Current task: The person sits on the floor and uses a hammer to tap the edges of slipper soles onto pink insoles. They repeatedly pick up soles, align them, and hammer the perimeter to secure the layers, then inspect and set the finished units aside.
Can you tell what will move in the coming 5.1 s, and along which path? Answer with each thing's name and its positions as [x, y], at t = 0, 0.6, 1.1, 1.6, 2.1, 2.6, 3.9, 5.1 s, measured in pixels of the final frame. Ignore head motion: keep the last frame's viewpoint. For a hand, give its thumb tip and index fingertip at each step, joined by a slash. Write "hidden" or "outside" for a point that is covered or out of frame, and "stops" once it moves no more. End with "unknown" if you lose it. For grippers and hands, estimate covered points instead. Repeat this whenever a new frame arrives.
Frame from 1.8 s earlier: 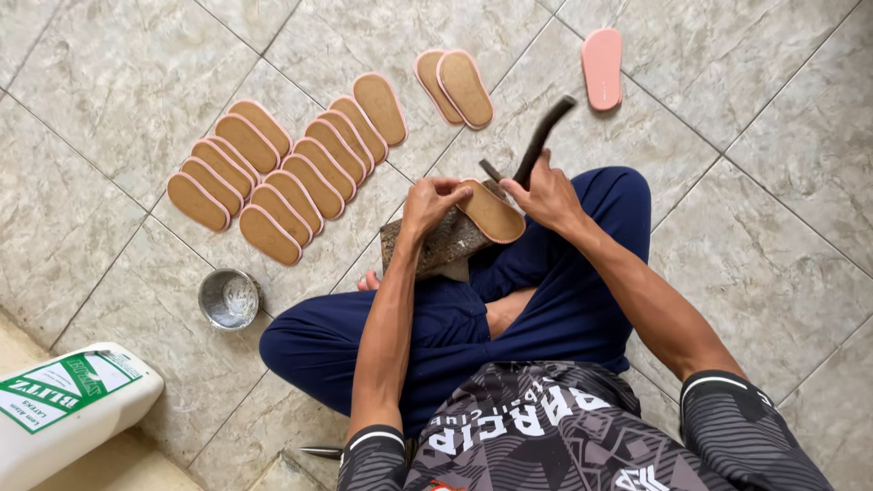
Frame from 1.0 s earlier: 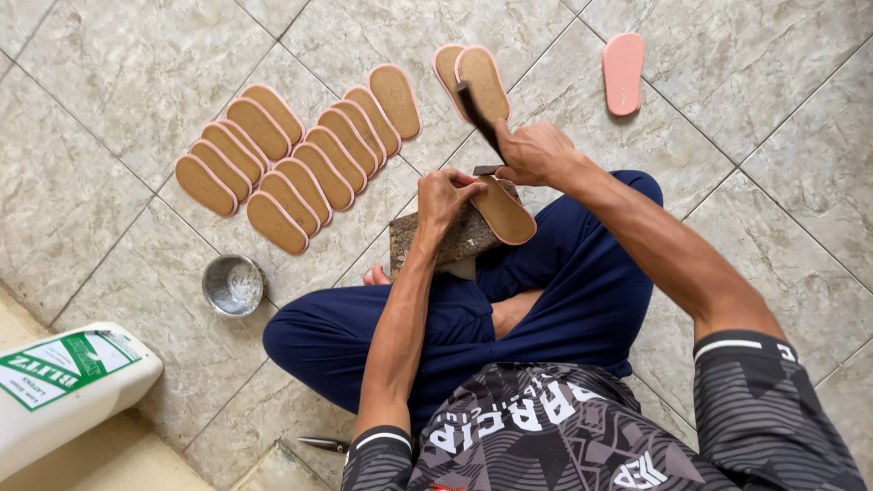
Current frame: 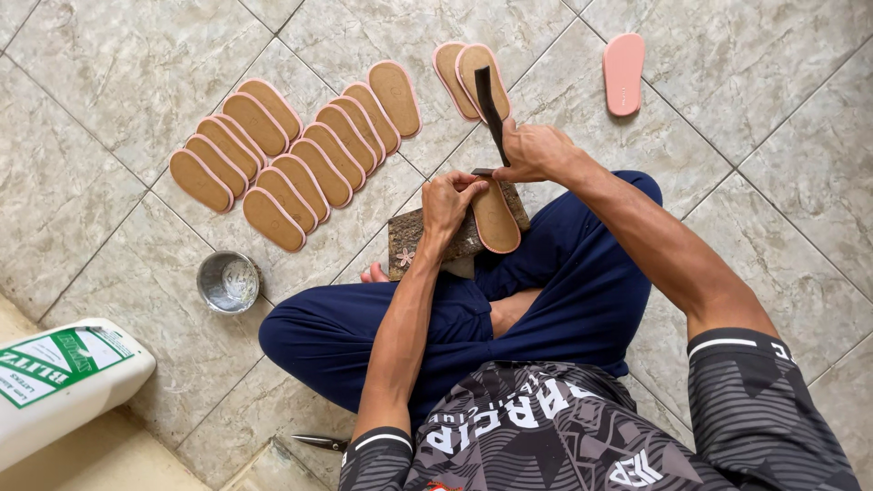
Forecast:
hammer with dark curved handle: [495, 130] [497, 128] [511, 133] [515, 143] [493, 128] [516, 123] [504, 126] [495, 135]
right hand: [497, 176]/[521, 133] [500, 175]/[525, 133] [504, 179]/[535, 136] [506, 190]/[538, 148] [497, 176]/[518, 124] [514, 172]/[540, 123] [501, 175]/[527, 137] [506, 179]/[520, 133]

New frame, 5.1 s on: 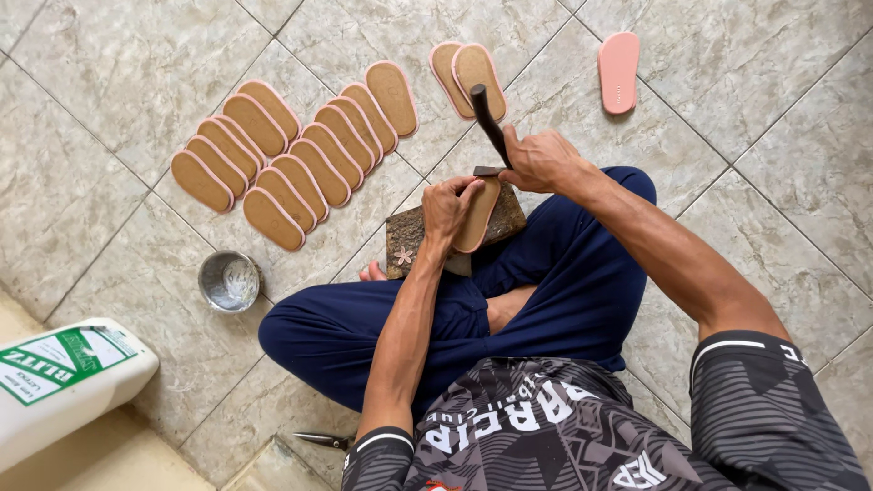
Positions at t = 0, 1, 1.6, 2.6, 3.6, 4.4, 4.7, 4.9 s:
hammer with dark curved handle: [492, 134] [505, 128] [494, 134] [499, 126] [494, 135] [489, 128] [485, 159] [496, 137]
left hand: [480, 180]/[474, 176] [482, 183]/[476, 176] [483, 185]/[475, 180] [488, 187]/[477, 172] [486, 190]/[473, 180] [477, 205]/[458, 189] [478, 204]/[451, 180] [479, 201]/[451, 178]
right hand: [504, 177]/[518, 131] [510, 174]/[527, 134] [504, 181]/[521, 141] [505, 172]/[524, 132] [506, 180]/[521, 136] [495, 162]/[513, 117] [496, 194]/[511, 157] [492, 179]/[517, 136]

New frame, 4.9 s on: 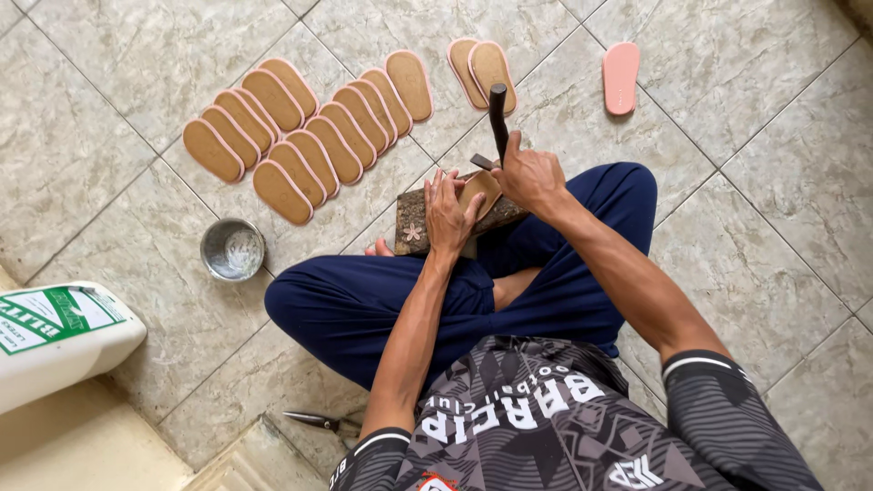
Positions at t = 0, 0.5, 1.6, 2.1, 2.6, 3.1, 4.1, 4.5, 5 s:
hammer with dark curved handle: [501, 134] [546, 160] [527, 145] [509, 153] [520, 145] [544, 161] [525, 149] [507, 178] [543, 169]
left hand: [481, 195]/[455, 171] [487, 208]/[475, 183] [491, 210]/[475, 182] [493, 213]/[482, 181] [493, 212]/[483, 180] [496, 212]/[479, 188] [486, 220]/[480, 191] [487, 221]/[480, 192] [482, 214]/[472, 190]
right hand: [494, 174]/[521, 134] [522, 184]/[557, 166] [512, 184]/[546, 147] [510, 189]/[532, 155] [512, 186]/[541, 150] [521, 187]/[549, 169] [508, 174]/[523, 170] [500, 204]/[510, 195] [528, 196]/[535, 187]

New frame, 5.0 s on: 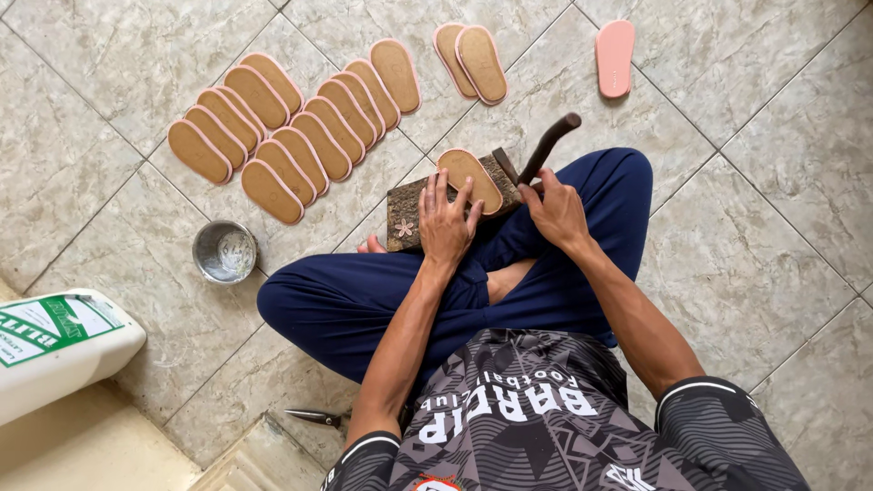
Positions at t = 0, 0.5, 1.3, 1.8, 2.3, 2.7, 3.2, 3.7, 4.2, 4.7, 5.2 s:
hammer with dark curved handle: [537, 157] [535, 147] [506, 166] [500, 167] [493, 164] [552, 144] [514, 161] [513, 162] [502, 159] [510, 146] [489, 155]
tan and pink slipper sole: [471, 181] [470, 196] [463, 194] [453, 198] [453, 192] [453, 194] [453, 194] [453, 193] [449, 193] [450, 175] [450, 179]
right hand: [523, 185]/[531, 176] [512, 174]/[519, 171] [502, 190]/[513, 187] [501, 194]/[510, 189] [502, 188]/[511, 181] [526, 170]/[529, 167] [506, 188]/[511, 180] [505, 194]/[516, 183] [501, 190]/[509, 175] [494, 169]/[510, 162] [488, 177]/[501, 154]

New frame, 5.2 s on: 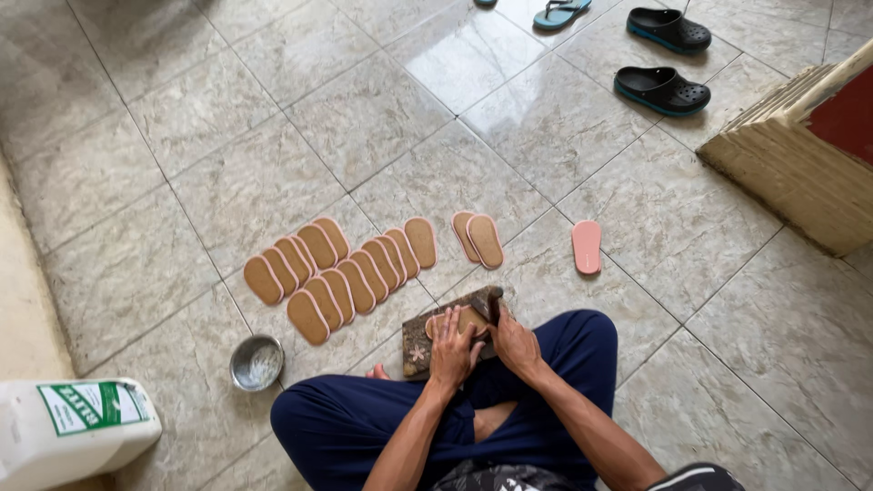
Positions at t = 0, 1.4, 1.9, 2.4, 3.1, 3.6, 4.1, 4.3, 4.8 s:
hammer with dark curved handle: [492, 307] [501, 305] [554, 298] [545, 311] [591, 308] [562, 324] [568, 343] [557, 350] [575, 356]
tan and pink slipper sole: [457, 323] [459, 323] [466, 329] [454, 384] [442, 318] [448, 330] [466, 340] [462, 350] [455, 352]
left hand: [482, 345]/[473, 322] [485, 344]/[476, 325] [469, 330]/[464, 315] [459, 365]/[462, 366] [428, 319]/[427, 301] [444, 334]/[406, 309] [485, 379]/[477, 338] [463, 353]/[457, 332] [459, 362]/[461, 343]
right hand: [491, 325]/[503, 307] [495, 322]/[510, 305] [517, 310]/[520, 312] [511, 354]/[521, 355] [537, 325]/[542, 319] [490, 341]/[508, 323] [492, 357]/[508, 335] [497, 357]/[498, 342] [508, 374]/[517, 357]

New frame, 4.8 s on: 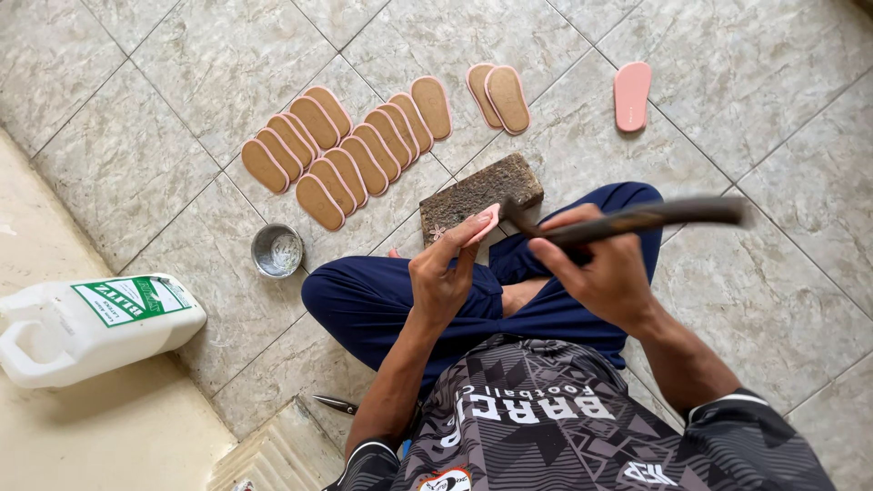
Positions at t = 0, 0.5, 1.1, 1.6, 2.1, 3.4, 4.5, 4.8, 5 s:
hammer with dark curved handle: [614, 224] [642, 226] [624, 271] [623, 284] [606, 314] [601, 273] [564, 271] [559, 246] [502, 199]
tan and pink slipper sole: [479, 228] [480, 225] [497, 257] [498, 246] [493, 246] [485, 289] [464, 312] [460, 307] [453, 289]
left hand: [483, 238]/[485, 218] [484, 243]/[490, 233] [503, 264]/[500, 247] [496, 261]/[498, 249] [493, 259]/[499, 249] [478, 260]/[473, 233] [462, 261]/[469, 244] [455, 258]/[461, 242] [432, 243]/[436, 237]
right hand: [536, 247]/[547, 229] [536, 247]/[562, 218] [518, 254]/[546, 231] [516, 257]/[546, 236] [514, 257]/[550, 240] [510, 234]/[508, 226] [471, 239]/[478, 224] [471, 226]/[474, 219] [474, 204]/[477, 185]

